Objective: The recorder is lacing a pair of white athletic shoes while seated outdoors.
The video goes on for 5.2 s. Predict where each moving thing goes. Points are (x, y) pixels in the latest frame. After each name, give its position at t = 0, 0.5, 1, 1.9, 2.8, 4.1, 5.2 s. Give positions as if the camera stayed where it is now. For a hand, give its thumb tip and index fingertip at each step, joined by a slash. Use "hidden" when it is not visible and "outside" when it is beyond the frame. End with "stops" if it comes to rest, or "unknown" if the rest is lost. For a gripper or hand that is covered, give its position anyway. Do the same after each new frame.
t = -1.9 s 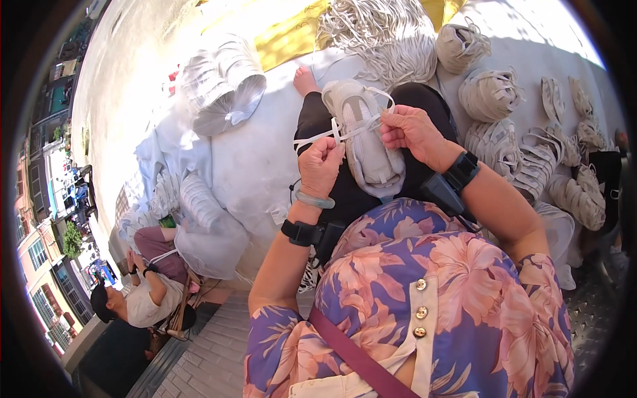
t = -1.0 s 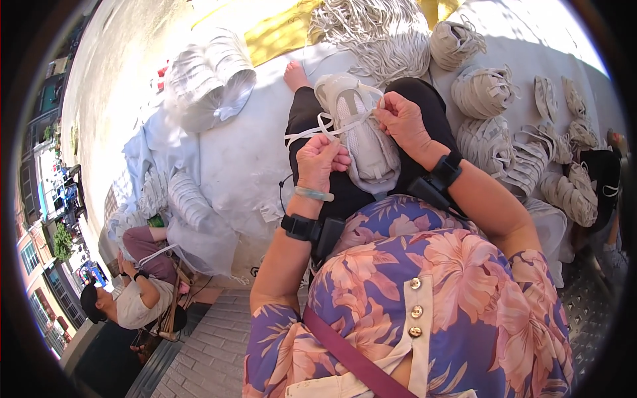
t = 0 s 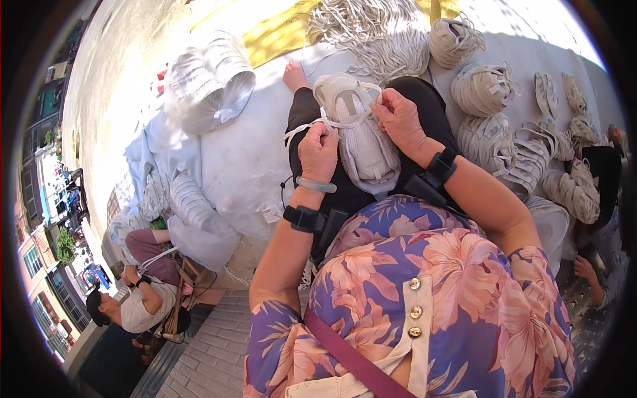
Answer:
white shoelace: (344, 124) (345, 124) (341, 125) (339, 122) (344, 113) (330, 115) (329, 117)
right hand: (372, 106)/(375, 106) (372, 106)/(375, 106) (365, 110)/(371, 104) (362, 150)/(355, 133) (364, 119)/(354, 109) (352, 129)/(356, 114) (351, 127)/(348, 109)

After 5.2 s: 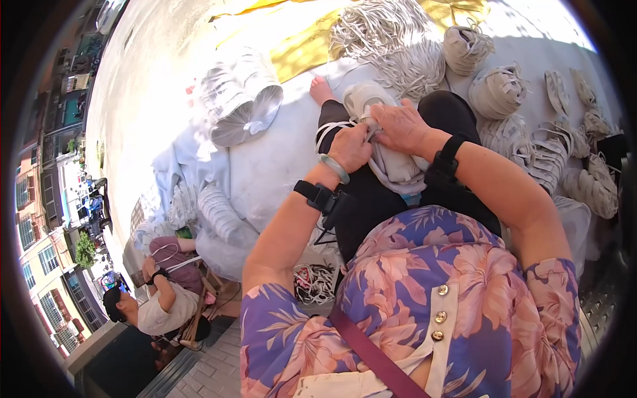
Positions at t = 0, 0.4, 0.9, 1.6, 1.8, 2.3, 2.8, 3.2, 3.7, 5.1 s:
white shoelace: (358, 124) (351, 123) (347, 123) (389, 142) (396, 142) (405, 135) (386, 129) (401, 149) (386, 139) (406, 162)
left hand: (367, 142)/(366, 132) (367, 137)/(376, 128) (375, 136)/(376, 133) (372, 119)/(377, 113) (371, 122)/(373, 118) (362, 112)/(360, 106) (354, 117)/(352, 114) (376, 135)/(367, 127) (360, 151)/(354, 142) (387, 130)/(356, 104)
right hand: (380, 134)/(376, 116) (383, 125)/(378, 114) (387, 137)/(391, 137) (386, 221)/(393, 216) (434, 201)/(445, 200) (509, 187)/(514, 177) (415, 157)/(422, 154) (461, 207)/(462, 200) (401, 139)/(407, 129) (405, 127)/(398, 119)

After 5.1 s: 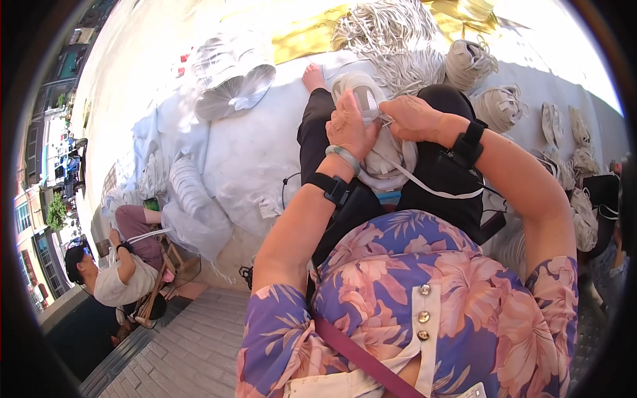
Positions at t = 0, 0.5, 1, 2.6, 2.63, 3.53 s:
white athletic shoe: (376, 133) (370, 136) (363, 129) (377, 133) stops
white shoelace: (390, 159) (392, 164) (361, 124) (390, 115) (387, 114) (384, 141)
left hand: (376, 124)/(349, 92) (367, 123)/(366, 117) (336, 145)/(332, 150) (365, 128)/(363, 121) (372, 128)/(369, 119) (368, 126)/(364, 111)
right hand: (396, 123)/(390, 115) (384, 120)/(375, 118) (380, 131)/(382, 126) (408, 118)/(402, 120) (404, 116)/(398, 117) (375, 124)/(360, 127)

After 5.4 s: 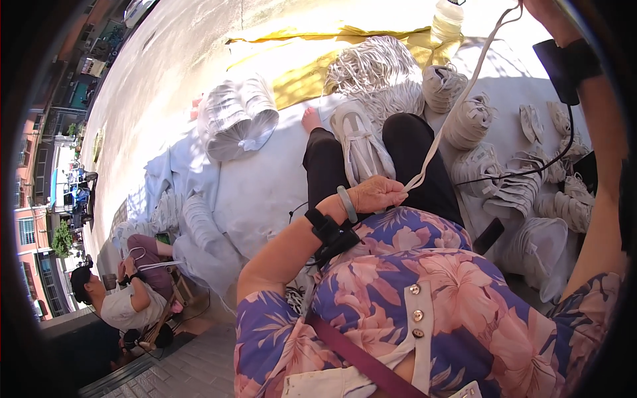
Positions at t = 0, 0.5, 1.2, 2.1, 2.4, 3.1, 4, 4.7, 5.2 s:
white athletic shoe: (362, 146) (360, 150) (364, 154) (364, 155) (361, 154) (359, 153) (365, 159) stops
white shoelace: (423, 169) (381, 169) (385, 170) (379, 158) (378, 162) (366, 154) stops
left hand: (405, 195)/(398, 203) (407, 211)/(395, 214) (414, 215)/(400, 213) (428, 200)/(404, 201) (424, 203)/(407, 203) (424, 209)/(429, 201) (284, 204)/(283, 197) (350, 171)/(352, 160) (309, 178)/(304, 179)

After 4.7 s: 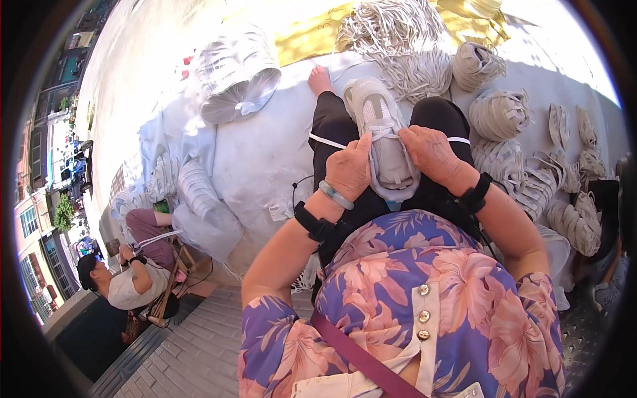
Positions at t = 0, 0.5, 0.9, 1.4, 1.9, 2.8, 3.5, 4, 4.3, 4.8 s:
white shoelace: (383, 133) (381, 133) (380, 131) (380, 124) (371, 135) (376, 129) (373, 130) (366, 136) (367, 132) (376, 127)
left hand: (365, 154)/(368, 141) (318, 157)/(313, 159) (241, 186)/(241, 185) (140, 219)/(139, 218) (153, 191)/(158, 203) (347, 130)/(354, 139) (342, 136)/(348, 142) (355, 134)/(359, 135) (364, 138)/(367, 144) (360, 130)/(360, 135)
right hand: (408, 143)/(406, 139) (475, 142)/(476, 142) (567, 162)/(564, 152) unknown

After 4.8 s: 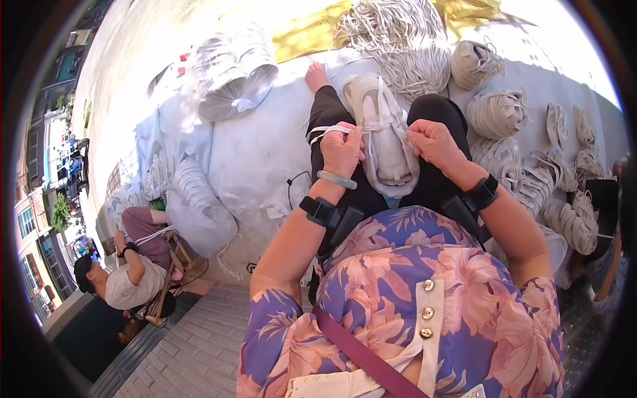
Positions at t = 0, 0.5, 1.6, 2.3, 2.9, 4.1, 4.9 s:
white shoelace: (377, 124) (377, 123) (362, 118) (390, 134) (393, 139) (413, 142) (399, 135)
left hand: (360, 127)/(360, 132) (368, 130)/(360, 141) (363, 138)/(367, 122) (361, 136)/(362, 128) (351, 119)/(351, 114) (366, 130)/(368, 119) (343, 115)/(345, 108)
right hand: (407, 134)/(407, 141) (407, 135)/(407, 141) (378, 133)/(376, 130) (497, 221)/(503, 221) (378, 118)/(366, 116) (486, 164)/(483, 154) (445, 175)/(444, 173)

